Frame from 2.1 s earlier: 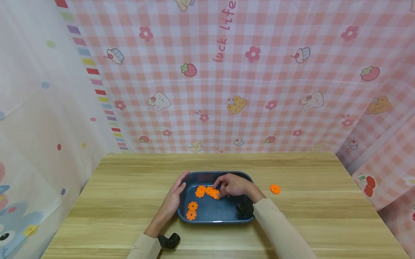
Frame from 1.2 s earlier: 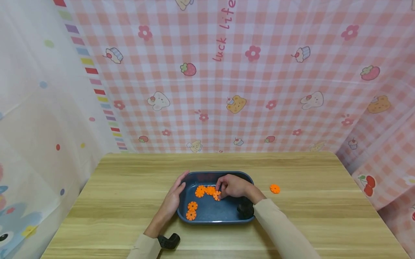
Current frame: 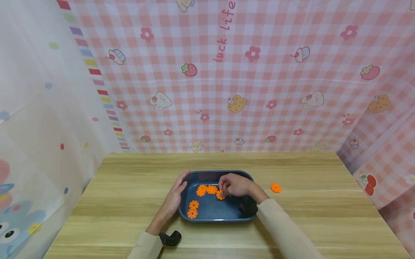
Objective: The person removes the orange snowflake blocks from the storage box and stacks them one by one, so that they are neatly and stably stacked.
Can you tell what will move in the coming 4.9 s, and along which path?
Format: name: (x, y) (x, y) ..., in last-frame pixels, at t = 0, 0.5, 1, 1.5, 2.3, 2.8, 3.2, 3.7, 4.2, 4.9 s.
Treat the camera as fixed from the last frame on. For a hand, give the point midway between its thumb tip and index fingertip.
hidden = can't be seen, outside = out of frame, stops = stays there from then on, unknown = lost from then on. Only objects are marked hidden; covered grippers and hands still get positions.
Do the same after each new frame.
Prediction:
orange snowflake block: (220, 195) (230, 184) (245, 177) (259, 175) (273, 174) (278, 182) (276, 185) stops
right hand: (221, 189) (227, 179) (241, 174) (254, 173) (267, 173) (272, 180) (271, 183) stops

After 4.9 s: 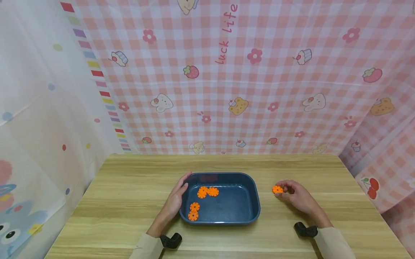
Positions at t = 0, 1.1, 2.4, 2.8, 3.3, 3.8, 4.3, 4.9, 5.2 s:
right hand: (272, 186) (264, 175) (213, 187) (213, 188) (214, 190) (216, 192) (217, 194) (216, 192) (219, 189)

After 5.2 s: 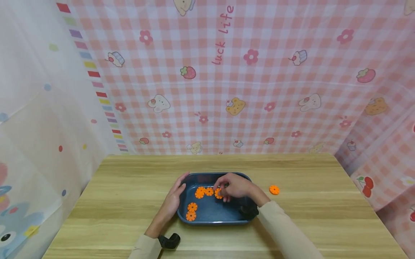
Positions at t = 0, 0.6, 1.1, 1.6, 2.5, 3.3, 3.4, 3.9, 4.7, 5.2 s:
orange snowflake block: (219, 193) (230, 185) (240, 183) (254, 177) (274, 180) (276, 186) stops
right hand: (216, 189) (226, 183) (237, 180) (250, 178) (268, 180) (270, 185) stops

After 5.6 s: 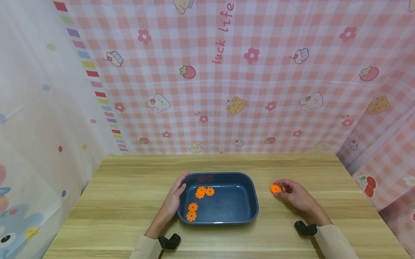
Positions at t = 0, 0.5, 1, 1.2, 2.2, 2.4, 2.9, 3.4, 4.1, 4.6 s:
orange snowflake block: (210, 191) (210, 191) (210, 191) (210, 191) (210, 191) (210, 191) (209, 192) (211, 195) (213, 200) (214, 199)
right hand: (270, 186) (270, 184) (254, 173) (241, 170) (207, 187) (207, 189) (208, 189) (210, 192) (212, 196) (212, 195)

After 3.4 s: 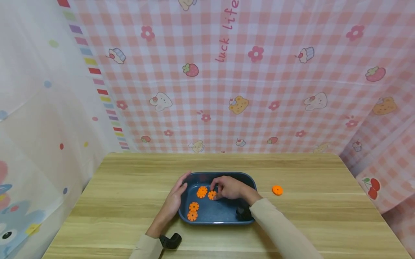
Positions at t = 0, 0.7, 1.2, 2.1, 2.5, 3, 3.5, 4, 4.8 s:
orange snowflake block: (212, 195) (214, 200) (215, 199) (222, 190) (229, 184) (240, 181) (254, 175) (270, 175) (280, 184)
right hand: (211, 192) (213, 196) (214, 195) (219, 185) (226, 180) (237, 179) (250, 175) (265, 174) (275, 183)

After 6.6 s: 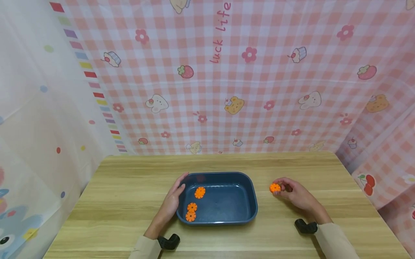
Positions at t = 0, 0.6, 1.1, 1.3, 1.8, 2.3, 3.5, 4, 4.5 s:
right hand: (270, 186) (269, 186) (269, 185) (270, 185) (256, 172) (225, 170) (201, 187) (201, 189) (202, 192)

